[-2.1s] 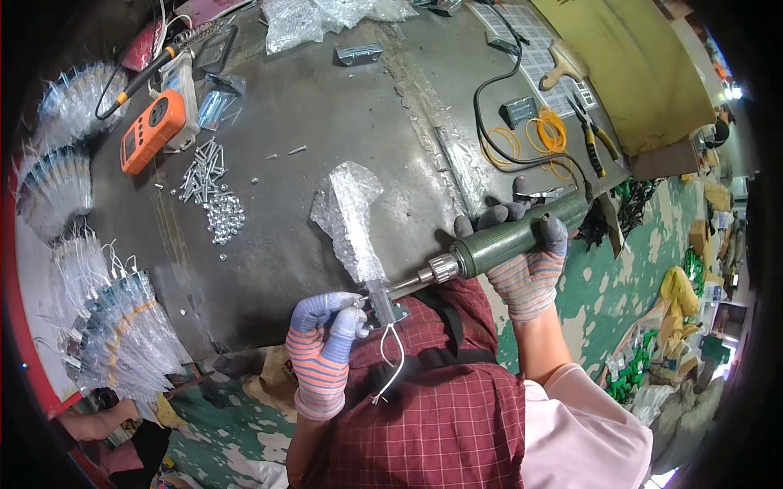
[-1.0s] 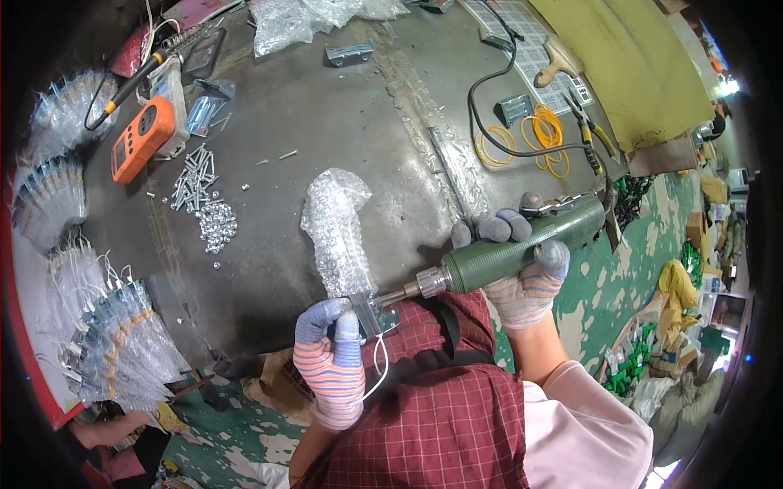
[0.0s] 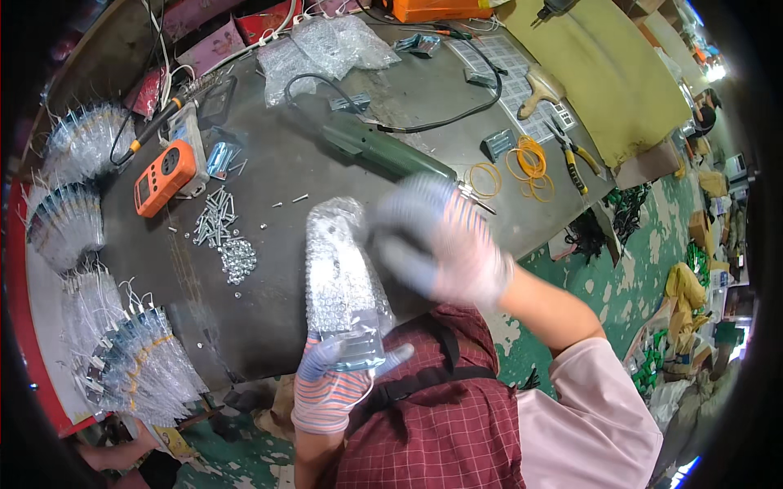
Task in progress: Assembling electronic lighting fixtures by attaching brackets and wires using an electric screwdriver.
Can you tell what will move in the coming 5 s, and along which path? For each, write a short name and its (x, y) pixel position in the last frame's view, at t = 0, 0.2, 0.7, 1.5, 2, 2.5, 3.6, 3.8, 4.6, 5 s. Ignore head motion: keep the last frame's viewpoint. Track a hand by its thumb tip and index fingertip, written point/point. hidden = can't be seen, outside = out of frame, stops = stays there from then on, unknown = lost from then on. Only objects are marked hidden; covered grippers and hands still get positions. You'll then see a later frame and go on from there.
bubble-wrapped fixture with white wires: (343, 281) (338, 264) (304, 288) (281, 297) (302, 308) (299, 306) (266, 361) (276, 363) (171, 455) (119, 420)
yellow rubber band: (483, 181) (483, 181) (483, 181) (410, 237) (339, 289) (318, 375) hidden hidden hidden hidden
left hand: (338, 346)/(346, 291) (370, 352)/(340, 295) (306, 331)/(309, 300) (284, 344)/(299, 292) (286, 379)/(321, 308) (299, 379)/(306, 317) (299, 372)/(249, 353) (314, 374)/(231, 353) (218, 459)/(153, 445) (137, 410)/(91, 414)
right hand: (389, 250)/(381, 224) (359, 321)/(350, 296) (457, 254)/(455, 236) (477, 164)/(472, 164) (338, 280)/(346, 254) (398, 392)/(371, 387) (338, 405)/(290, 385) (281, 400)/(260, 329) (308, 235)/(306, 239) (302, 295)/(301, 296)

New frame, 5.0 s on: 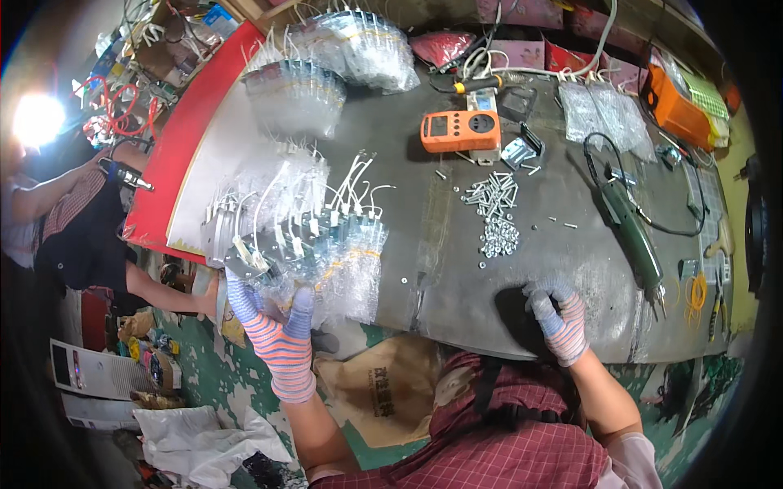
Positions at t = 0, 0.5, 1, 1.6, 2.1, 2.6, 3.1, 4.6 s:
bunch of banded bubble-wrapped fixtures: (333, 263) (333, 263) (323, 268) (311, 271) (327, 201) (332, 112) (329, 93) (336, 98)
left hand: (308, 293)/(231, 259) (320, 301)/(238, 262) (315, 315)/(251, 274) (296, 311)/(291, 277) (323, 241)/(333, 218) (318, 146)/(331, 136) (318, 141)/(335, 127) (316, 136)/(322, 131)
right hand: (534, 297)/(528, 297) (414, 345)/(403, 305) (349, 339)/(351, 272) (343, 326)/(378, 261) (322, 255)/(370, 191) (319, 132)/(361, 106) (324, 123)/(343, 105) (551, 293)/(554, 273)

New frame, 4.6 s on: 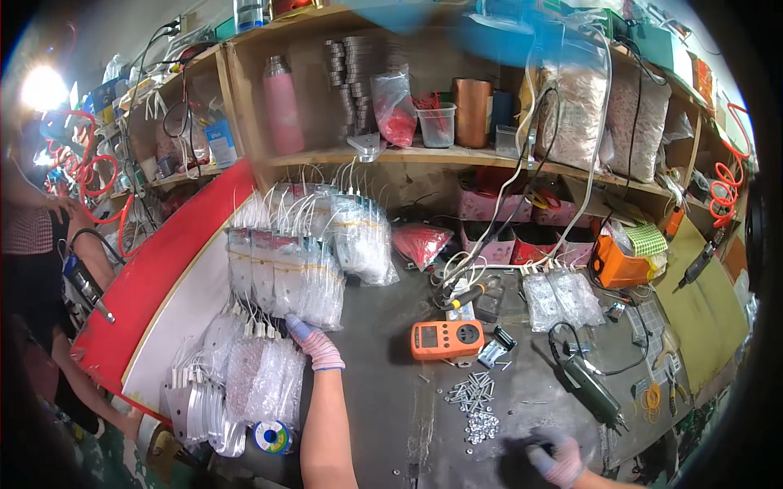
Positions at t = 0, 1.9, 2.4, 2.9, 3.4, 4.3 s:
bubble-wrapped fixture with white wires: (585, 297) (578, 305) (575, 305) (595, 286) (569, 295) (573, 297)
left hand: (286, 315)/(287, 308) (470, 474)/(460, 469) (471, 474)/(464, 470) (469, 476)/(461, 472) (469, 476)/(461, 473) (476, 476)/(467, 470)
right hand: (530, 453)/(528, 438) (559, 284)/(563, 288) (562, 279)/(562, 284) (580, 263)/(579, 265) (558, 268)/(563, 265) (568, 281)/(574, 279)

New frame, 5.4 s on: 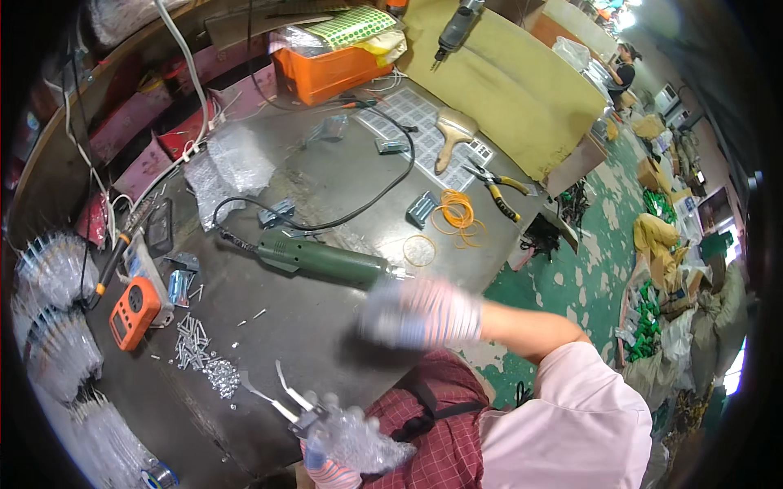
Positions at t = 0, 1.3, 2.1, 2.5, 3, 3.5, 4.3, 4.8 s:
bubble-wrapped fixture with white wires: (351, 440) (334, 434) (289, 452) (284, 448) (280, 448) (291, 438) (314, 429) (336, 424)
metal bracket: (423, 208) (312, 389) (231, 436) (220, 432) (232, 429) (234, 421) (265, 399) (283, 390)
left hand: (309, 424)/(317, 403) (300, 426)/(306, 399) (229, 458)/(250, 421) (220, 456)/(244, 421) (240, 448)/(236, 424) (229, 450)/(252, 413) (278, 413)/(264, 392) (305, 410)/(286, 385)
right hand: (375, 328)/(367, 309) (322, 382)/(319, 368) (268, 397)/(251, 382) (216, 313)/(207, 305) (258, 421)/(250, 408) (211, 337)/(201, 330) (294, 411)/(271, 403) (301, 418)/(296, 400)

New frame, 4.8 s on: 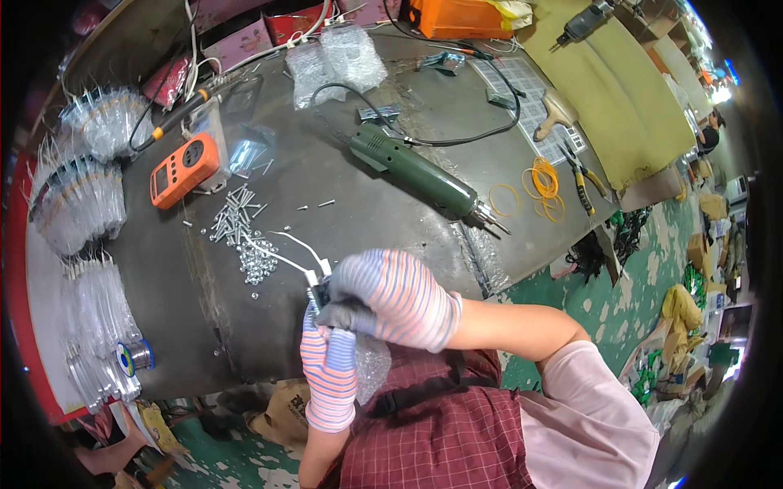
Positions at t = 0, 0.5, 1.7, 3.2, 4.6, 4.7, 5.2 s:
green electric screwdriver: (416, 174) (416, 174) (416, 174) (416, 174) (496, 266) (496, 265) (502, 265)
bubble-wrapped fixture with white wires: (361, 348) (437, 282) (472, 317) (406, 350) (401, 352) (401, 351) (407, 349)
metal bracket: (321, 293) (408, 239) (437, 262) (371, 292) (377, 306) (377, 306) (392, 303)
metal bracket: hidden hidden (330, 304) (364, 298) (366, 312) (366, 312) (380, 307)
left hand: (336, 321)/(323, 291) (430, 296)/(412, 249) (288, 292)/(287, 274) (360, 319)/(346, 306) (373, 328)/(364, 319) (373, 329)/(364, 319) (382, 329)/(375, 315)
right hand: (337, 325)/(341, 301) (427, 292)/(423, 242) (479, 328)/(459, 256) (395, 359)/(390, 295) (527, 241)/(504, 239) (524, 243)/(503, 238) (525, 247)/(506, 226)

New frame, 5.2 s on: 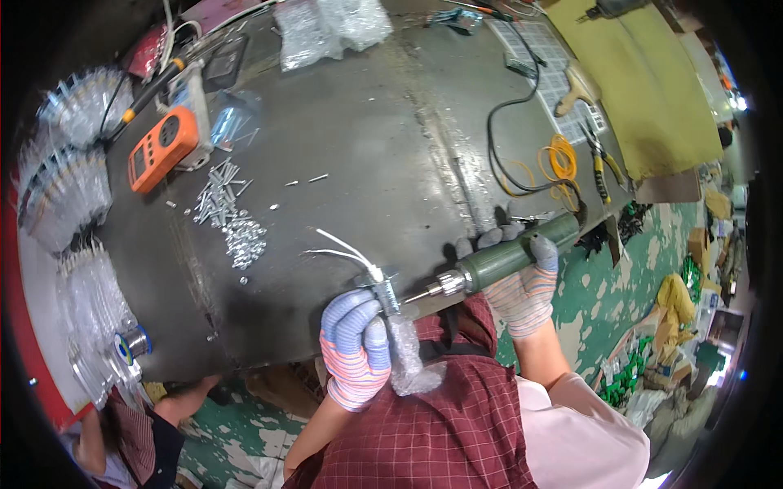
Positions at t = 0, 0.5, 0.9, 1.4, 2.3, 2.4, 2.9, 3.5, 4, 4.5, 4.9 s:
green electric screwdriver: (511, 256) (507, 253) (508, 252) (504, 254) (501, 258) (501, 258) (512, 261) (504, 256) (563, 262) (521, 259) (520, 259)
bubble-wrapped fixture with white wires: (404, 342) (399, 341) (397, 342) (398, 342) (398, 343) (397, 342) (399, 345) (389, 342) (382, 326) (381, 250) (384, 252)
metal bracket: (389, 291) (388, 290) (387, 288) (383, 288) (381, 289) (381, 289) (382, 295) (366, 297) (417, 356) (415, 321) (402, 323)
metal bracket: (377, 295) (368, 292) (366, 292) (362, 294) (361, 296) (360, 296) (366, 301) (352, 306) (359, 358) (399, 325) (386, 326)
left hand: (378, 319)/(371, 304) (243, 282)/(233, 277) (294, 299)/(288, 293) (347, 322)/(343, 312) (363, 325)/(354, 316) (363, 325)/(353, 317) (370, 325)/(357, 317) (388, 352)/(359, 298) (376, 355)/(371, 322) (376, 332)/(382, 323) (267, 215)/(262, 207)
right hand: (538, 240)/(520, 213) (538, 237)/(514, 202) (539, 237)/(515, 201) (535, 238)/(515, 208) (531, 243)/(518, 211) (532, 244)/(519, 211) (538, 259)/(529, 215) (538, 243)/(514, 203) (612, 255)/(585, 185) (551, 246)/(530, 210) (553, 246)/(530, 208)

